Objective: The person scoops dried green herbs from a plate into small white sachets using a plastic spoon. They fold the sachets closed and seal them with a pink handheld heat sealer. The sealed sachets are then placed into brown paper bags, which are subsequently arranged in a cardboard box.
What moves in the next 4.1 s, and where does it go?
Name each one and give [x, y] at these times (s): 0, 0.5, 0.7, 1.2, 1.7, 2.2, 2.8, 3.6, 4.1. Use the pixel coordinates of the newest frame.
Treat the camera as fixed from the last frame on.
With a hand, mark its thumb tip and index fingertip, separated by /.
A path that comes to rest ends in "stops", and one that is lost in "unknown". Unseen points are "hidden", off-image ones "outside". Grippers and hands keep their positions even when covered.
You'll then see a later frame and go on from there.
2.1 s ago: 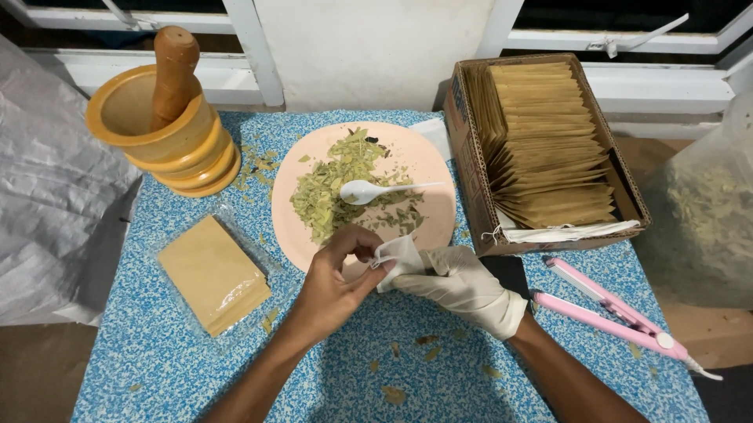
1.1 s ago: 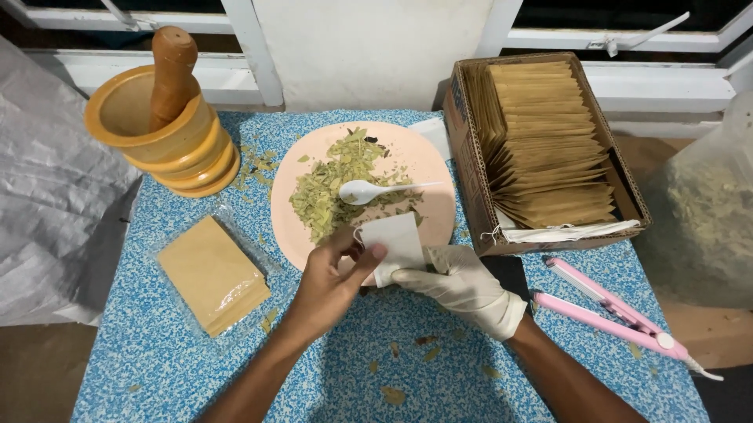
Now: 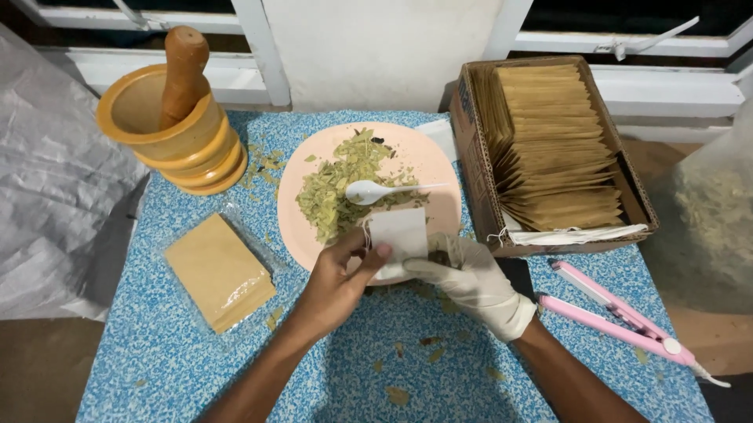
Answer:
white sachet: [398, 241] [396, 253] [394, 251] [396, 251] [399, 253] [402, 253] [405, 260] [397, 253] [399, 255]
left hand: [388, 247]/[390, 256] [391, 253]/[382, 250] [383, 258]/[380, 253] [381, 257]/[379, 254] [381, 261]/[380, 259] [385, 262]/[385, 262] [399, 276]/[389, 268] [389, 251]/[382, 243] [388, 248]/[387, 242]
right hand: [415, 261]/[423, 213] [409, 258]/[415, 224] [405, 263]/[407, 238] [409, 266]/[407, 246] [407, 272]/[406, 255] [397, 274]/[395, 258] [402, 277]/[408, 255] [413, 263]/[411, 242] [407, 267]/[410, 248]

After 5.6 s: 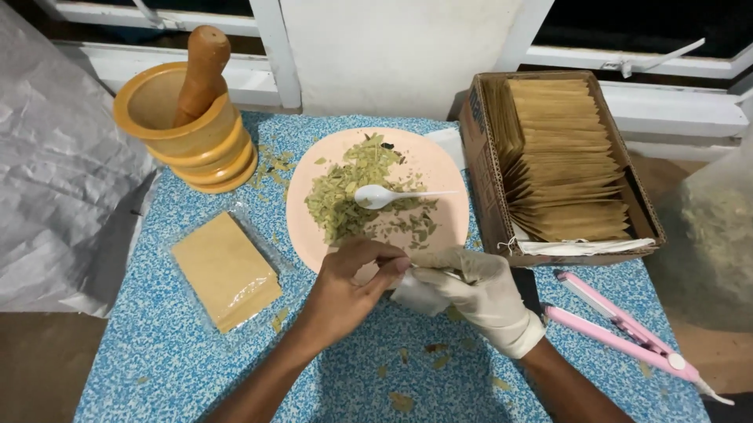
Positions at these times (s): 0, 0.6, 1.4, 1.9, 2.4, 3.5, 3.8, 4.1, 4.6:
white sachet: [420, 293] [429, 280] [426, 286] [424, 287] [426, 286] [424, 286] [426, 282] [426, 281] [419, 278]
left hand: [402, 260]/[407, 257] [408, 272]/[414, 268] [417, 280]/[414, 247] [415, 280]/[411, 272] [421, 285]/[412, 278] [429, 291]/[412, 230] [416, 279]/[417, 252] [411, 279]/[410, 268] [406, 272]/[407, 267]
right hand: [414, 273]/[414, 263] [432, 257]/[440, 246] [417, 272]/[421, 259] [418, 272]/[426, 258] [417, 270]/[426, 258] [423, 262]/[426, 258] [416, 265]/[421, 257] stops

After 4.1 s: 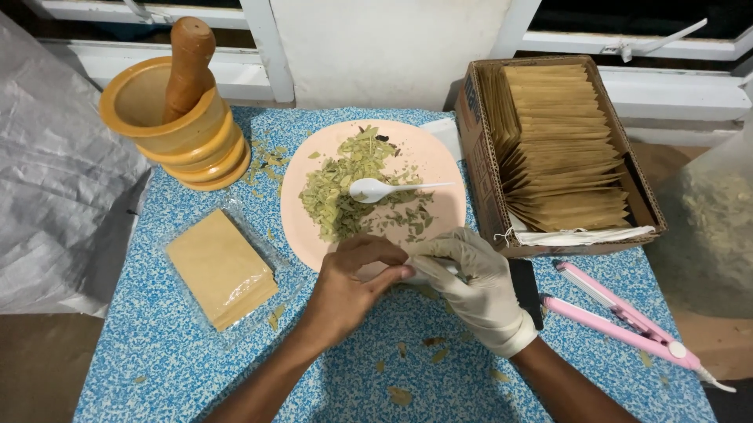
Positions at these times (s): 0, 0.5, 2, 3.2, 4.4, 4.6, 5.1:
white sachet: [421, 275] [414, 272] [353, 235] [352, 231] [398, 270] stops
plastic pack of brown paper bags: [220, 267] [220, 267] [208, 264] [205, 264] [220, 268] stops
left hand: [407, 273]/[406, 262] [401, 266]/[403, 261] [329, 237]/[331, 234] [332, 241]/[329, 227] [378, 264]/[378, 255] stops
right hand: [413, 259]/[418, 252] [413, 261]/[420, 254] [268, 307]/[257, 308] [298, 334]/[273, 317] [406, 264]/[413, 255] stops

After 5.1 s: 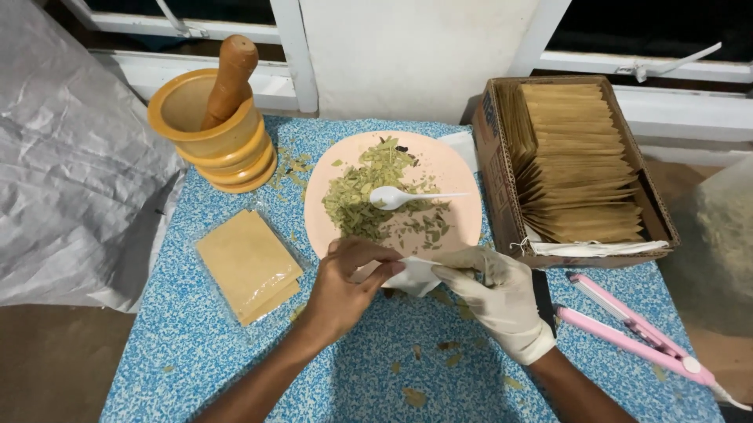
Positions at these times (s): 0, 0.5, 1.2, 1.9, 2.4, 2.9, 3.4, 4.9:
white sachet: [413, 275] [415, 268] [420, 261] [418, 260] [418, 260] [416, 258] [427, 267] [423, 269]
pink handheld heat sealer: [639, 333] [639, 333] [639, 333] [592, 329] [478, 273] [442, 254] [454, 262] [452, 267]
left hand: [398, 263]/[396, 257] [399, 260]/[398, 255] [397, 267]/[400, 253] [393, 264]/[395, 250] [393, 265]/[393, 252] [389, 262]/[391, 252] [401, 276]/[404, 265] [405, 280]/[406, 267]
right hand: [431, 267]/[439, 263] [434, 268]/[435, 266] [558, 332]/[577, 280] [562, 355]/[573, 296] [464, 310]/[476, 241] [415, 291]/[439, 217] [423, 299]/[439, 240] [422, 291]/[460, 271]

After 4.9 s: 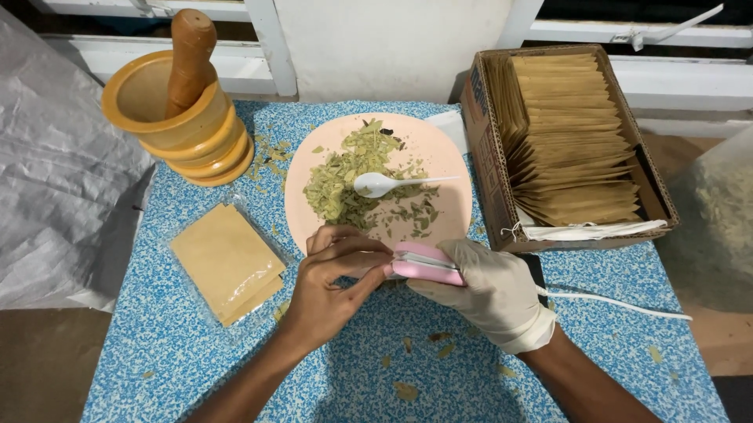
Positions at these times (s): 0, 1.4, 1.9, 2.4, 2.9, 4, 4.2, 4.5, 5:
white sachet: [409, 261] [401, 274] [401, 277] stops
right hand: [410, 284]/[449, 262] [414, 277]/[442, 273] [413, 272]/[445, 274] [412, 287]/[455, 282] [412, 287]/[454, 283] [414, 283]/[442, 275] [414, 281]/[428, 268] [419, 278]/[407, 259] [416, 275]/[425, 267]

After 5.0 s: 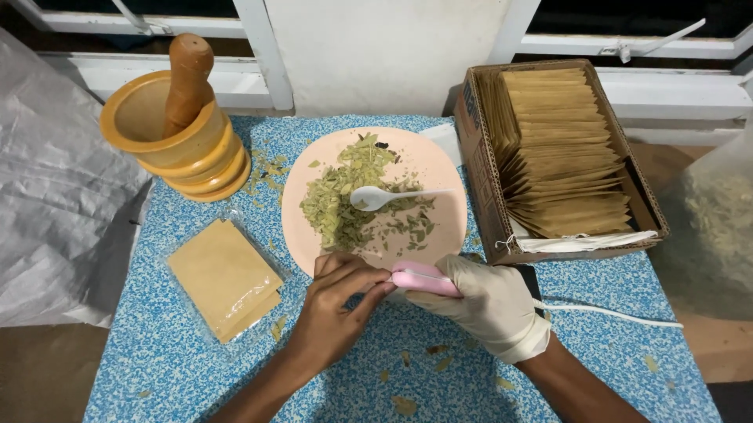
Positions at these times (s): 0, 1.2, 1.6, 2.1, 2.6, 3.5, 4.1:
right hand: [412, 288]/[421, 280] [411, 290]/[415, 277] [412, 290]/[406, 270] [415, 289]/[405, 273] [411, 289]/[408, 271] [407, 299]/[447, 293] [410, 286]/[447, 289]

